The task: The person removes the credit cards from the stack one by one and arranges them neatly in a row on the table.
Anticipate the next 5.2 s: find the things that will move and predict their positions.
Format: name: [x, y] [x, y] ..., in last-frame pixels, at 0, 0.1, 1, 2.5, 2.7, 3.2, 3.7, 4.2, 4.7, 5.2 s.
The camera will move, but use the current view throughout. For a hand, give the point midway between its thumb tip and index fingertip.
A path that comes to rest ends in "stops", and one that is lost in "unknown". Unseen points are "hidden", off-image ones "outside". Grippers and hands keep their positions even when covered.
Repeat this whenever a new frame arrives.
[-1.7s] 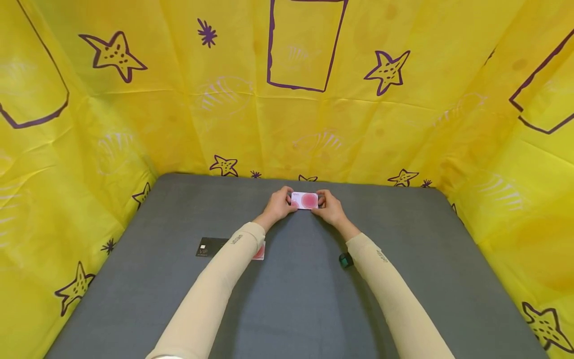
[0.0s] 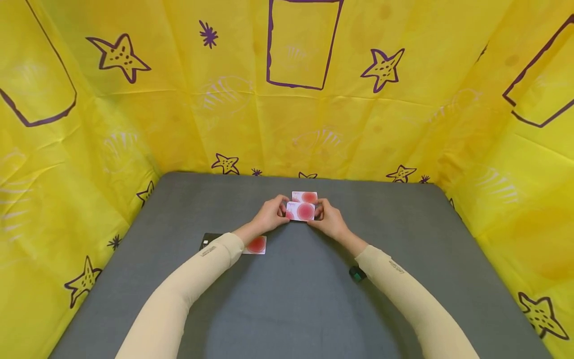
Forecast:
pink and white card: [300, 211] [300, 212] [297, 226] [288, 242] [287, 243] stops
left hand: [286, 212] [285, 213] [281, 227] [272, 244] [271, 245] stops
right hand: [308, 214] [308, 215] [304, 230] [297, 246] [295, 248] stops

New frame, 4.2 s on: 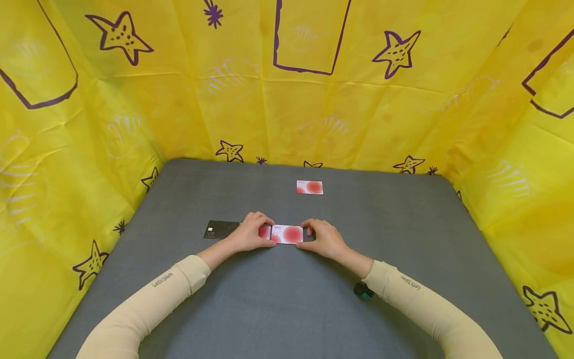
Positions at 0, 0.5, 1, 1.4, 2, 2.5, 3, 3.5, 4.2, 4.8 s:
left hand: [271, 236] [271, 236] [271, 236] [272, 234] [278, 231] [286, 227] [292, 215] [293, 209] [295, 199] [297, 192]
right hand: [296, 239] [295, 239] [296, 239] [297, 238] [301, 235] [305, 230] [311, 219] [315, 208] [317, 197] [317, 192]

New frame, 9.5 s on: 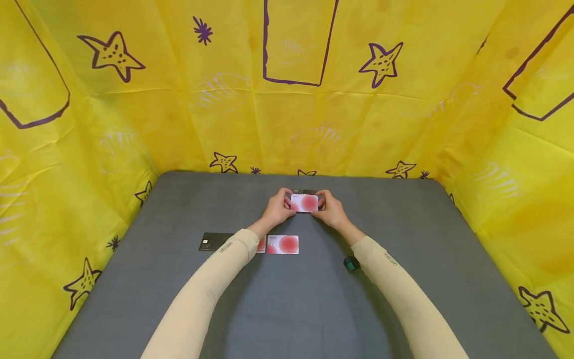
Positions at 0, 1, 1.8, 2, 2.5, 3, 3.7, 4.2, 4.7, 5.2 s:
pink and white card: [304, 202] [308, 212] [311, 220] [312, 222] [315, 230] [316, 237] [316, 243] stops
left hand: [291, 204] [293, 213] [296, 221] [297, 223] [300, 231] [301, 239] [300, 246] stops
right hand: [312, 205] [315, 215] [318, 223] [320, 225] [323, 233] [325, 240] [324, 247] stops

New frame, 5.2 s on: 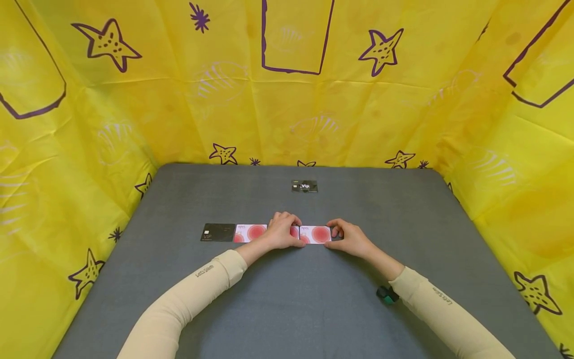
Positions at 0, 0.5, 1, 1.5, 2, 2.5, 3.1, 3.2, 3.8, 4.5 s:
left hand: [300, 236] [301, 236] [300, 229] [296, 219] [292, 208] [290, 199] [291, 195] [290, 195] [289, 190] [291, 189]
right hand: [323, 238] [324, 233] [324, 227] [317, 220] [311, 211] [310, 202] [310, 195] [310, 194] [311, 190] [310, 189]

